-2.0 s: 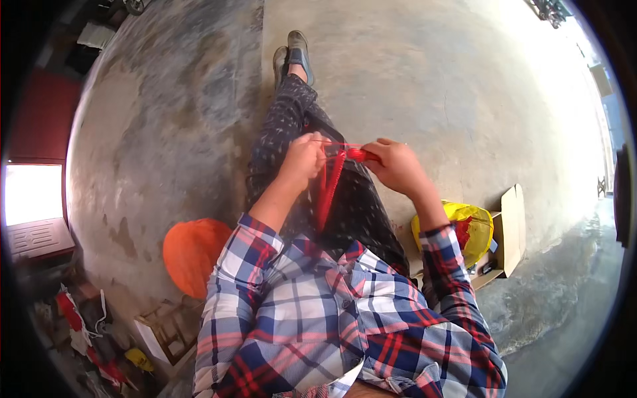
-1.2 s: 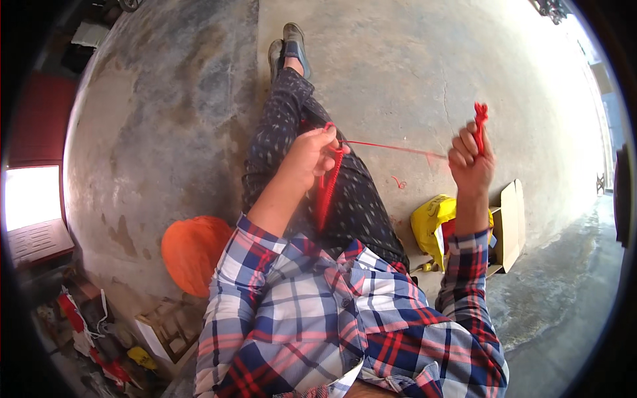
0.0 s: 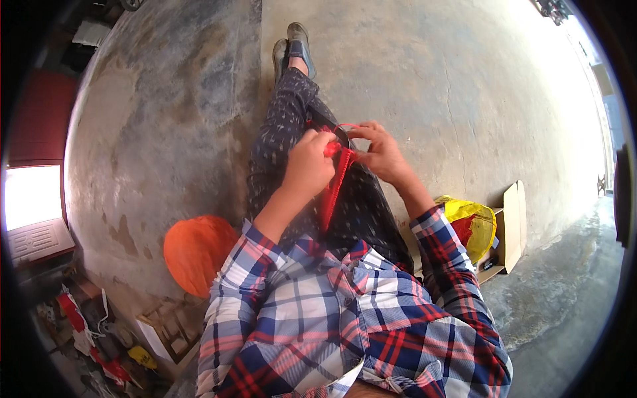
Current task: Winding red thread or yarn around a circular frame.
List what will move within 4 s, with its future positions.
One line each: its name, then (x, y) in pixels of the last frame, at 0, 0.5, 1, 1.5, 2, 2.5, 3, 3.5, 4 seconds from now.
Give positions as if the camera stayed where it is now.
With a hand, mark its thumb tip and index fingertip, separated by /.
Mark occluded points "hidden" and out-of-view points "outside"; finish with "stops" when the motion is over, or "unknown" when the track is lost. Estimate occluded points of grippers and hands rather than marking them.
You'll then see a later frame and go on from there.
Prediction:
bundle of red cord: (331, 147) (441, 146) (390, 168) (351, 182) (362, 148) (415, 123) (424, 207) (335, 161) (344, 148)
black metal frame wrapped in red cord: (338, 159) (337, 157) (338, 142) (339, 141) (338, 141) (339, 142) (339, 143) (334, 133) (337, 134)
left hand: (324, 150)/(332, 136) (355, 163)/(356, 164) (351, 161)/(349, 160) (353, 161)/(351, 153) (331, 130)/(337, 141) (341, 121)/(345, 134) (331, 122)/(336, 144) (339, 158)/(336, 150) (341, 157)/(337, 143)
right hand: (350, 149)/(348, 133) (451, 150)/(440, 135) (388, 164)/(380, 151) (354, 194)/(348, 183) (359, 152)/(362, 148) (419, 126)/(409, 108) (425, 205)/(418, 207) (387, 155)/(366, 160) (352, 155)/(354, 142)

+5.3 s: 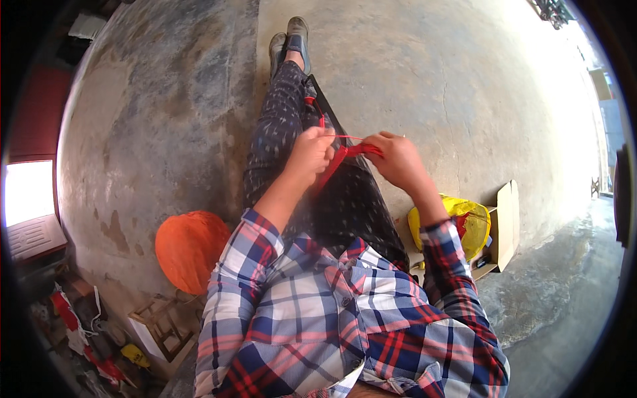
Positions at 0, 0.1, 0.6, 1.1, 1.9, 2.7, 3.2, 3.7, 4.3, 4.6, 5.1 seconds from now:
bundle of red cord: (366, 150) (355, 145) (357, 125) (474, 179) (323, 149) (448, 168) (373, 169) (388, 190) (340, 156) (435, 127) (428, 183)
black metal frame wrapped in red cord: (331, 132) (331, 131) (334, 130) (332, 131) (333, 130) (330, 136) (334, 147) (327, 132) (327, 132) (327, 141) (326, 139)
left hand: (332, 131)/(335, 136) (333, 132)/(335, 138) (334, 115)/(333, 128) (327, 118)/(333, 143) (324, 145)/(334, 129) (344, 160)/(343, 154) (351, 177)/(348, 171) (352, 159)/(343, 147) (330, 139)/(329, 142) (331, 143)/(330, 154) (333, 149)/(326, 161)
right hand: (369, 152)/(369, 142) (350, 151)/(348, 138) (362, 127)/(357, 118) (476, 175)/(464, 175) (386, 135)/(366, 134) (468, 167)/(460, 159) (362, 176)/(363, 172) (383, 208)/(379, 193) (347, 163)/(346, 146) (445, 119)/(433, 116) (435, 180)/(424, 186)

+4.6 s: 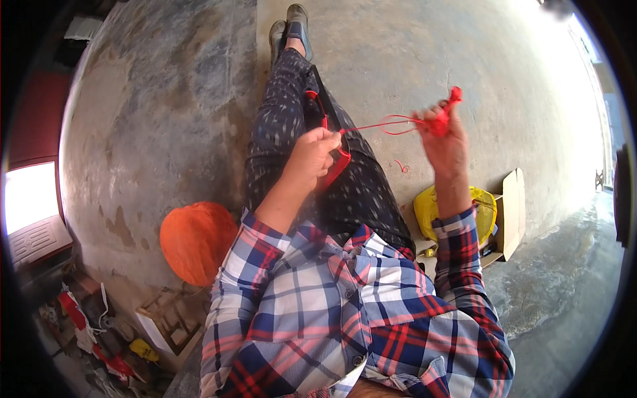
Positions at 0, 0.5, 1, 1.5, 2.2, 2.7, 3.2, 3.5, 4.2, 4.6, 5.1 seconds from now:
bundle of red cord: (444, 112) (437, 171) (321, 136) (339, 143) (398, 266) (353, 153) (329, 146) (357, 126) (437, 163) (332, 127) (294, 115)
left hand: (336, 128)/(336, 140) (338, 135)/(332, 147) (324, 139)/(327, 123) (332, 147)/(332, 129) (356, 160)/(342, 154) (328, 133)/(333, 144) (315, 133)/(316, 134) (324, 132)/(325, 137) (332, 142)/(327, 149) (329, 133)/(335, 125) (284, 117)/(283, 110)
right hand: (455, 105)/(442, 101) (444, 167)/(433, 173) (393, 137)/(378, 136) (355, 149)/(358, 140) (414, 295)/(389, 251) (365, 150)/(361, 146) (343, 149)/(346, 132) (373, 113)/(365, 108) (451, 149)/(436, 142) (382, 136)/(353, 130) (374, 134)/(361, 134)

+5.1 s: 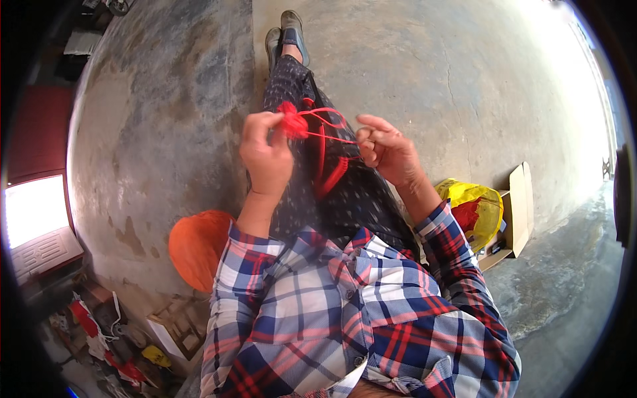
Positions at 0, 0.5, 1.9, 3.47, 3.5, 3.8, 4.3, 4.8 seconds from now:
bundle of red cord: (292, 121) (331, 143) (438, 195) (452, 200) (459, 202) (406, 174) (295, 157) (360, 149)
black metal frame wrapped in red cord: (329, 137) (329, 126) (308, 141) (304, 150) (303, 150) (298, 151) (298, 151) (306, 146)
left hand: (282, 125)/(280, 118) (326, 141)/(324, 139) (344, 163)/(338, 154) (304, 142)/(315, 163) (303, 142)/(315, 164) (334, 167)/(325, 164) (279, 150)/(289, 140) (324, 172)/(320, 170)
right hand: (374, 136)/(361, 136) (346, 153)/(343, 138) (433, 225)/(441, 179) (465, 169)/(451, 173) (465, 175)/(451, 181) (424, 149)/(407, 144) (367, 139)/(347, 141) (361, 138)/(357, 132)

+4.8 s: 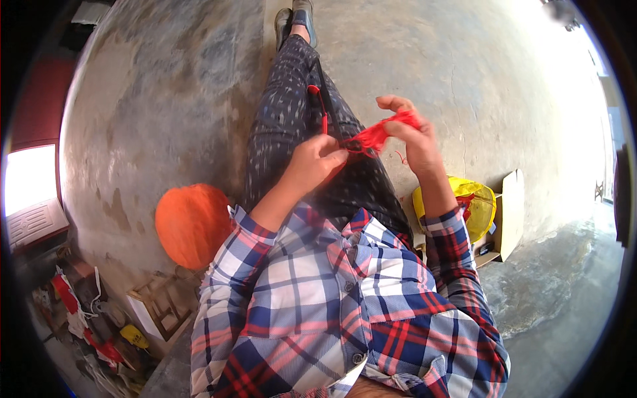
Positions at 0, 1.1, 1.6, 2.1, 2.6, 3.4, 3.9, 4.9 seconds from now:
bundle of red cord: (383, 131) (391, 154) (373, 158) (380, 151) (493, 146) (320, 135) (475, 94) (326, 129)
black metal frame wrapped in red cord: (329, 121) (326, 117) (326, 117) (326, 125) (325, 120) (325, 120) (325, 121) (318, 103)
left hand: (341, 152)/(337, 149) (335, 151)/(334, 147) (348, 145)/(351, 142) (346, 167)/(340, 159) (369, 175)/(369, 154) (314, 122)/(313, 136) (326, 120)/(326, 137) (315, 125)/(320, 111)
right hand: (385, 120)/(382, 114) (384, 142)/(379, 139) (362, 154)/(358, 152) (365, 154)/(361, 149) (471, 135)/(475, 129) (341, 145)/(339, 120) (486, 96)/(476, 97) (387, 125)/(364, 135)

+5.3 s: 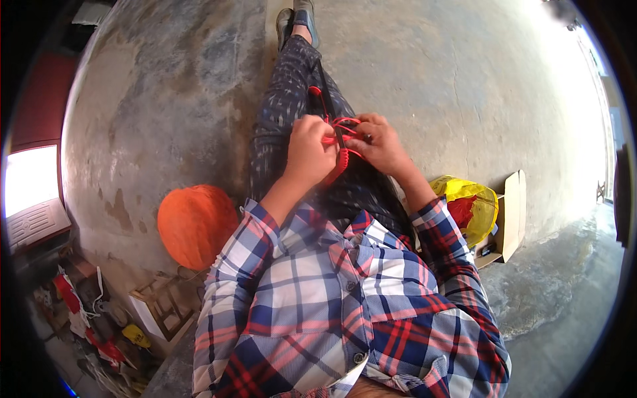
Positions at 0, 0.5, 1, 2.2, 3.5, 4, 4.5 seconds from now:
bundle of red cord: (335, 138) (376, 152) (475, 165) (419, 176) (466, 182) (355, 129) (384, 135)
black metal frame wrapped in red cord: (330, 119) (337, 123) (351, 130) (354, 102) (349, 108) (355, 99) (352, 105)
left hand: (332, 140)/(330, 134) (342, 162)/(338, 132) (359, 176)/(347, 132) (363, 150)/(365, 110) (355, 140)/(350, 137) (354, 127)/(356, 115) (342, 133)/(338, 112)
right hand: (349, 146)/(350, 136) (380, 143)/(376, 127) (485, 152)/(482, 140) (404, 174)/(408, 165) (471, 179)/(458, 185) (396, 140)/(377, 139) (383, 141)/(389, 129)

